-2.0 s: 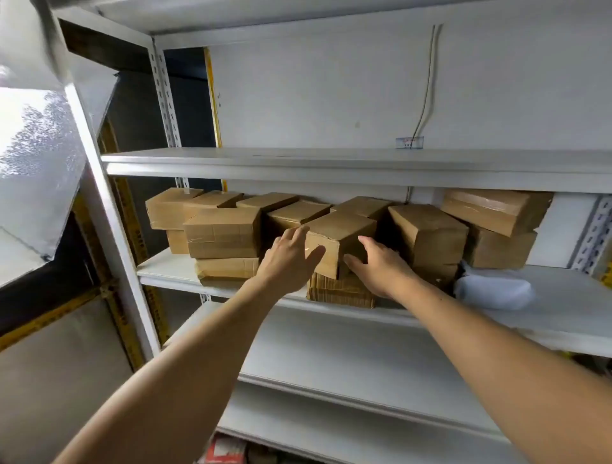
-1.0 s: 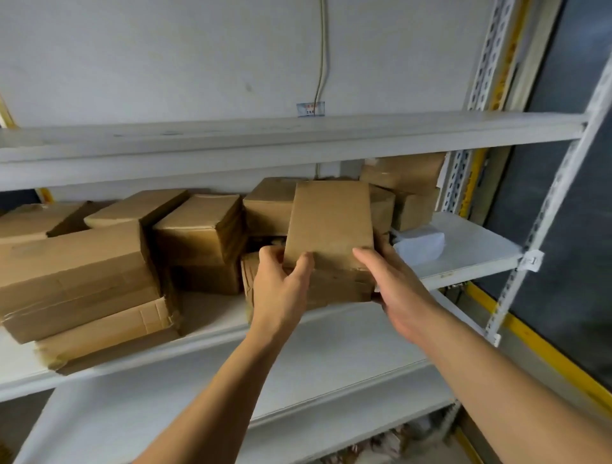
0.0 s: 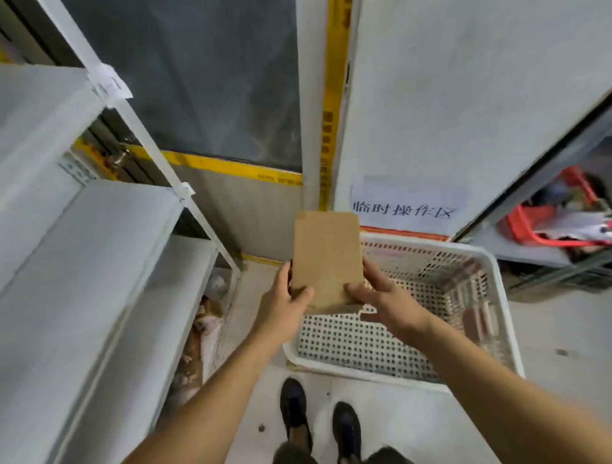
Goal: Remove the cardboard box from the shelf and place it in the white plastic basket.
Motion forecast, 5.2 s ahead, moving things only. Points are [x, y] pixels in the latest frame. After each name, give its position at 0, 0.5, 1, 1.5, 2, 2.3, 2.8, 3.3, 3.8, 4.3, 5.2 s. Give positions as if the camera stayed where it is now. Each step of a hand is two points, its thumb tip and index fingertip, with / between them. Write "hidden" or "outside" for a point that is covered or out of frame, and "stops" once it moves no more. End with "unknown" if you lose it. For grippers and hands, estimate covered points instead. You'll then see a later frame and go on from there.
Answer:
plain brown cardboard box: [327, 260] [337, 282] [330, 284] [326, 288] stops
cardboard box with A-2 label: outside outside outside outside outside outside outside outside outside [83, 232] [344, 219]
left hand: [312, 285]/[292, 259] [325, 297]/[311, 279] [315, 300]/[306, 291] [326, 287]/[317, 285] [265, 263]/[257, 253] [103, 301]/[75, 284] unknown
right hand: [348, 283]/[352, 249] [350, 302]/[354, 282] [340, 304]/[344, 288] [342, 292]/[346, 287] [321, 248]/[317, 234] [183, 258]/[171, 237] outside outside outside [127, 219]/[119, 202] [368, 225]/[360, 212]

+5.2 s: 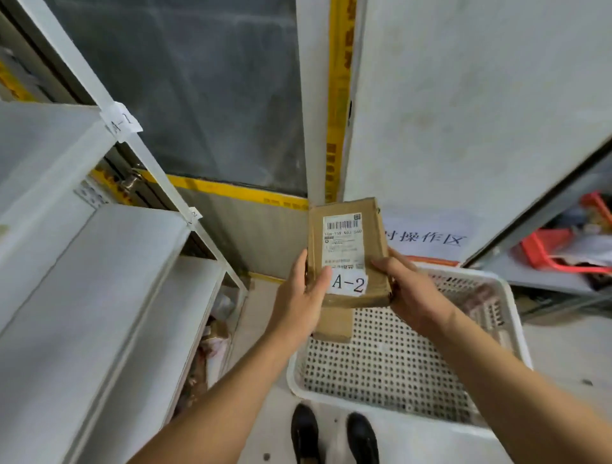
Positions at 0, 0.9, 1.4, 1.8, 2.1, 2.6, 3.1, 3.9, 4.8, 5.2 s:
cardboard box with A-2 label: [348, 254] [381, 315] [374, 315] stops
left hand: [327, 266]/[316, 244] [367, 328]/[358, 309] [359, 330]/[354, 310] [352, 311]/[350, 303] [291, 300]/[285, 290] outside unknown
right hand: [372, 262]/[364, 247] [390, 329]/[391, 316] [383, 329]/[388, 312] [374, 314]/[374, 304] [331, 294]/[327, 283] [82, 333]/[67, 312] unknown

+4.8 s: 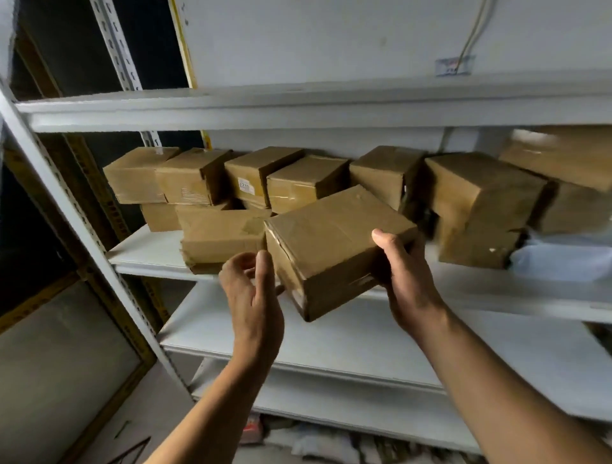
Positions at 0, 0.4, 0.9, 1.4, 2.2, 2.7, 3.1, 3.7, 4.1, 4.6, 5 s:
taped brown cardboard box: [337, 249] [573, 393] outside outside outside outside stops
worn brown cardboard box: [306, 181] [306, 181] [306, 181] [306, 181] [306, 181] [306, 181] [306, 181] [306, 181] [306, 181] [306, 182] [311, 193]
left hand: [267, 254]/[264, 248] [502, 360]/[503, 355] outside outside outside outside outside [517, 323]/[502, 298] [346, 230]/[333, 211] [288, 193]/[264, 175] [294, 177]/[284, 189]
right hand: [372, 234]/[384, 219] outside outside outside outside outside outside [588, 342]/[579, 318] [384, 238]/[384, 219] [301, 188]/[333, 177] [326, 176]/[345, 183]

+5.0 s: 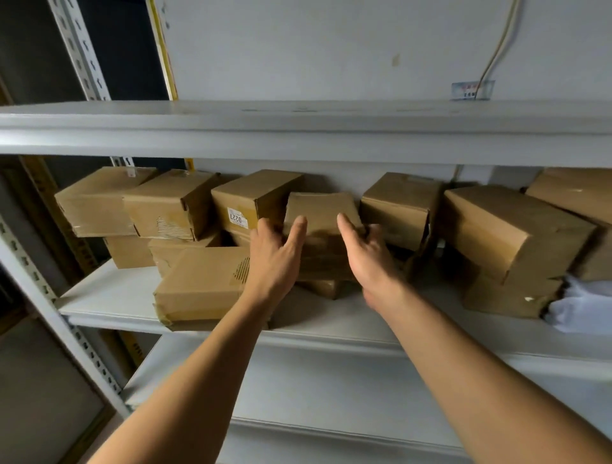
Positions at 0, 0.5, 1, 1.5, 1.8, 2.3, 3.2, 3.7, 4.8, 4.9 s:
worn brown cardboard box: [321, 232] [426, 313] outside outside outside outside outside stops
smooth brown cardboard box: [514, 232] [514, 232] [514, 232] [514, 232] [514, 232] [514, 232] [514, 232] [514, 232] [532, 269] [560, 299]
left hand: [304, 217]/[288, 229] [420, 343]/[381, 302] outside outside outside outside outside [582, 381]/[543, 333] [540, 273]/[526, 243] [563, 312]/[562, 282]
right hand: [342, 215]/[360, 220] [479, 347]/[467, 314] outside outside outside outside outside outside outside/[605, 266] outside

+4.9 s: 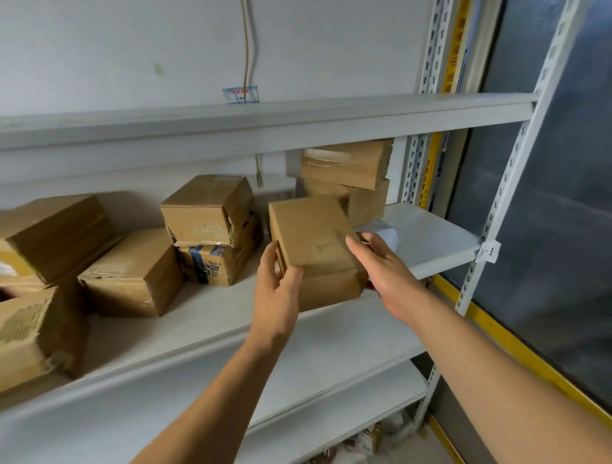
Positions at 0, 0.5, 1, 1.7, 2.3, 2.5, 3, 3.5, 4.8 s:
smooth brown cardboard box: [317, 249] [520, 380] outside outside outside outside stops
cardboard box with shiny tape strip: [346, 163] [346, 163] [346, 163] [346, 163] [346, 163] [346, 163] [346, 163] [346, 163] [386, 177]
left hand: [301, 259]/[293, 237] [501, 422]/[486, 360] outside outside outside outside outside [422, 323]/[405, 303] [352, 210]/[338, 186]
right hand: [346, 234]/[345, 235] [555, 423]/[557, 392] outside outside outside outside outside [481, 342]/[472, 320] [402, 202]/[425, 187]

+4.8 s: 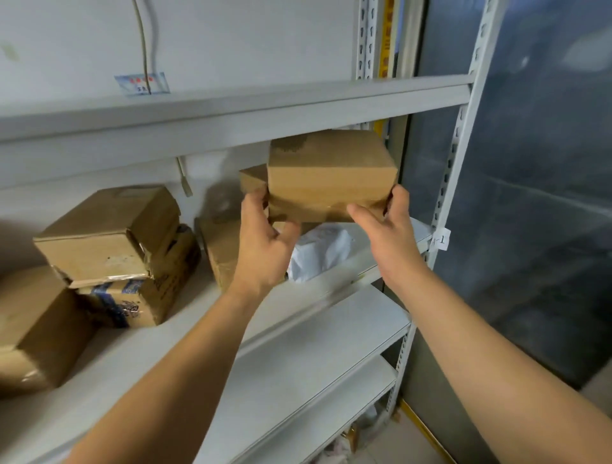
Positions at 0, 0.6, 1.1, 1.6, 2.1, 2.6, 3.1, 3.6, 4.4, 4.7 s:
cardboard box with shiny tape strip: [330, 177] [575, 370] outside outside outside outside outside outside hidden hidden
left hand: [294, 220]/[274, 192] [517, 326]/[482, 303] outside outside outside outside outside [472, 374]/[460, 360] [15, 434]/outside outside
right hand: [350, 205]/[374, 184] outside outside outside outside outside outside [535, 409]/[527, 385] [104, 387]/[93, 343] outside

